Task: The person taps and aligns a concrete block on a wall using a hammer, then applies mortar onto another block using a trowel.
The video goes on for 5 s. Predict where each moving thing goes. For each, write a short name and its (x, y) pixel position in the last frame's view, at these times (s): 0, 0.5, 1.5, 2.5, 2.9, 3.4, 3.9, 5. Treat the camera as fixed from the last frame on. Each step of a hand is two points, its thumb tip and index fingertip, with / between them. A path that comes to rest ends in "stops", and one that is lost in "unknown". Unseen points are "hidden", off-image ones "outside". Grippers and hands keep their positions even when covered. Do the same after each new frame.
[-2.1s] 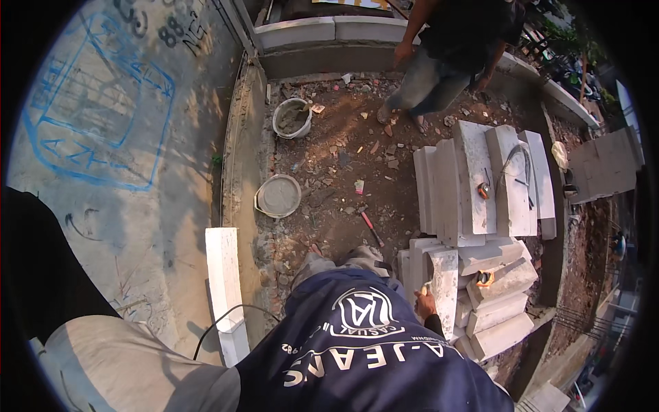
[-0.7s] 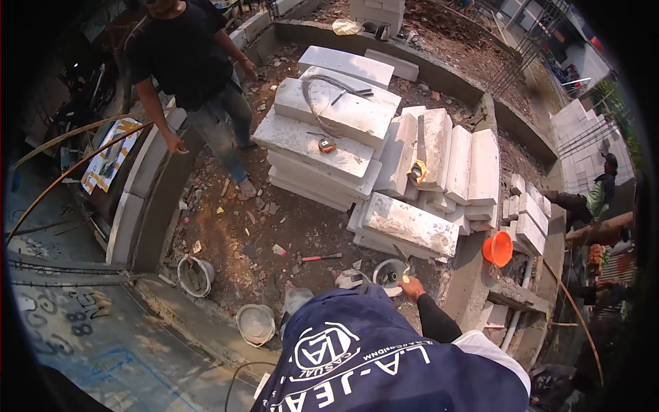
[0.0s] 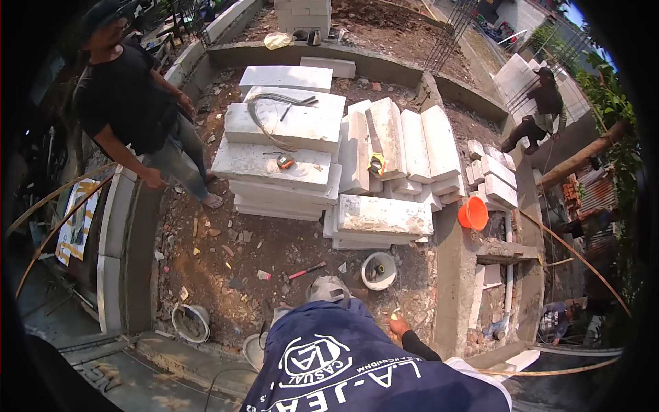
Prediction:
steel trowel with wooden handle: (396, 306) (383, 277) (314, 258) (247, 300) (248, 209) (323, 159) (324, 95) (339, 79)
left hand: (178, 339)/(158, 330) (63, 217)/(42, 211) (180, 200)/(183, 188) (224, 109)/(226, 109) (297, 115)/(310, 112) (285, 129)/(285, 127) (278, 84)/(280, 85) (237, 83)/(238, 91)
right hand: (385, 319)/(390, 319) (376, 288)/(380, 291) (294, 267)/(298, 273) (247, 278)/(248, 285) (252, 198)/(252, 201) (312, 154)/(309, 159) (296, 97)/(295, 103) (323, 83)/(328, 92)

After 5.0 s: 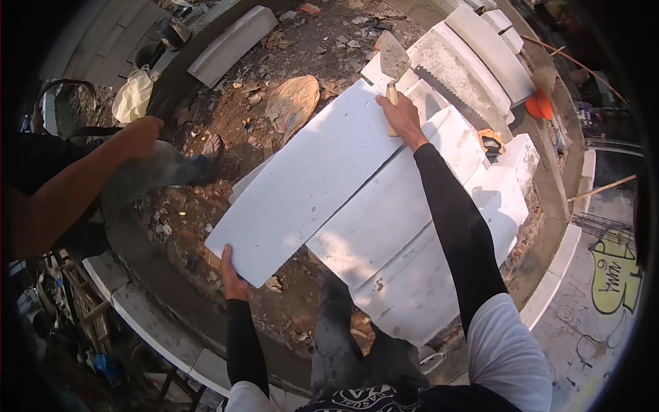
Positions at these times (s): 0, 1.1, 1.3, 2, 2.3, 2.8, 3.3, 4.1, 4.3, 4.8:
steel trowel with wooden handle: (392, 68) (523, 280) (512, 339) (469, 383) (470, 373) (483, 342) (484, 332) (472, 318) (482, 328) (469, 334)
white lightweight concrete block: (306, 180) (464, 384) (499, 396) (518, 396) (531, 383) (557, 357) (538, 310) (529, 294) (530, 294) (532, 300)
left hand: (226, 244)/(233, 238) (97, 391)/(108, 355) outside/(198, 381) (538, 396)/(546, 365) (553, 384)/(561, 358) (559, 347)/(571, 325) (529, 295)/(543, 281) (512, 285)/(526, 269) (514, 284)/(527, 269) (519, 292)/(532, 277)
right hand: (378, 97)/(387, 101) (496, 314)/(486, 306) (493, 352)/(485, 347) (466, 381)/(459, 377) (473, 367)/(467, 364) (482, 338)/(478, 337) (481, 344)/(477, 343) (471, 336)/(466, 331) (482, 336)/(478, 332) (474, 336)/(470, 334)

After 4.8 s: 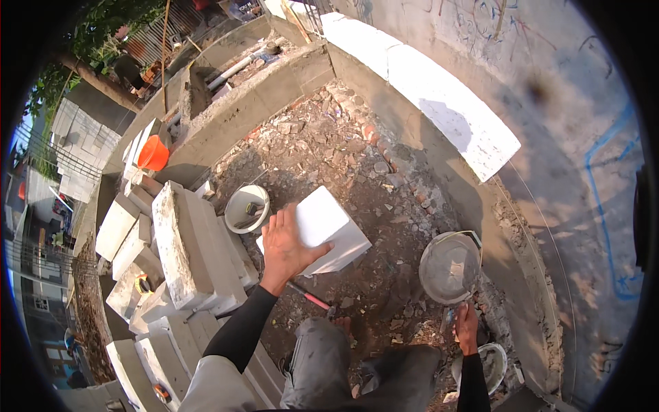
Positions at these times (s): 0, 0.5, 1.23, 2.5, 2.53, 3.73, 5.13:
steel trowel with wooden handle: (451, 317) (462, 268) (444, 276) (323, 251) (317, 253) (320, 289) (357, 245)
white lightweight concrete block: (319, 232) (326, 267) (330, 277) (293, 279) (293, 279) (298, 281) (304, 278)
left hand: (327, 247)/(293, 207) (331, 280)/(292, 238) (318, 290)/(286, 250) (272, 293)/(235, 265) (271, 293)/(234, 265) (274, 293)/(235, 267) (288, 291)/(246, 260)
right hand: (464, 304)/(459, 308) (462, 286)/(465, 285) (448, 280)/(441, 285) (335, 293)/(337, 279) (333, 294)/(336, 279) (343, 320)/(345, 304) (371, 287)/(371, 275)

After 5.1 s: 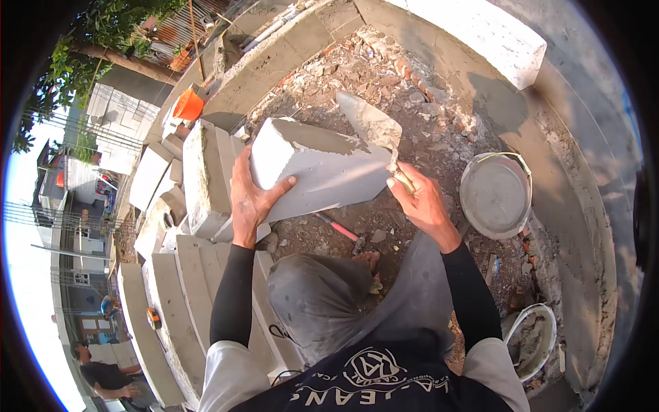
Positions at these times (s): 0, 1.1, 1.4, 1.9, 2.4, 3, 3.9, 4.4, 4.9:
steel trowel with wooden handle: (375, 129) (317, 159) (363, 158) (383, 151) (397, 180) (443, 168) (482, 189) (386, 163) (392, 166)
white lightweight concrete block: (314, 170) (307, 176) (306, 177) (309, 175) (305, 174) (309, 175) (308, 173) (303, 183) (303, 183)
left hand: (293, 180)/(250, 149) (274, 186)/(238, 156) (269, 190)/(233, 160) (273, 183)/(237, 154) (272, 183)/(237, 156) (264, 179)/(233, 153) (261, 186)/(230, 155) (251, 198)/(221, 170) (247, 208)/(214, 180)
right hand: (395, 182)/(395, 170) (343, 203)/(345, 177) (379, 196)/(380, 181) (396, 168)/(385, 173) (405, 215)/(403, 213) (452, 210)/(460, 205) (479, 213)/(472, 217) (398, 193)/(402, 187) (402, 197)/(406, 186)

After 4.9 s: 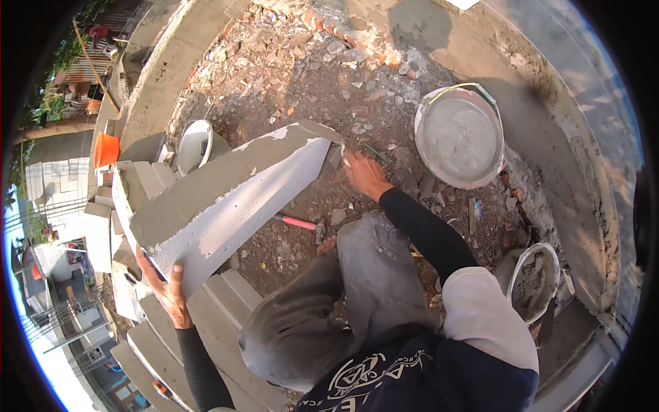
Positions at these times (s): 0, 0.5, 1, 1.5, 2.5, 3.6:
steel trowel with wooden handle: (327, 136) (308, 138) (272, 151) (324, 131) (274, 154) (466, 158)
white lightweight concrete block: (227, 204) (227, 205) (225, 209) (224, 202) (225, 206) (243, 182)
left hand: (178, 265)/(138, 244) (186, 271)/(142, 252) (187, 263)/(142, 241) (183, 256)/(141, 236) (192, 234)/(143, 221) (199, 186)/(142, 175)
right hand: (349, 167)/(350, 153) (330, 179)/(332, 167) (303, 191)/(301, 174) (350, 160)/(349, 149) (315, 203)/(309, 182) (482, 171)/(483, 163)

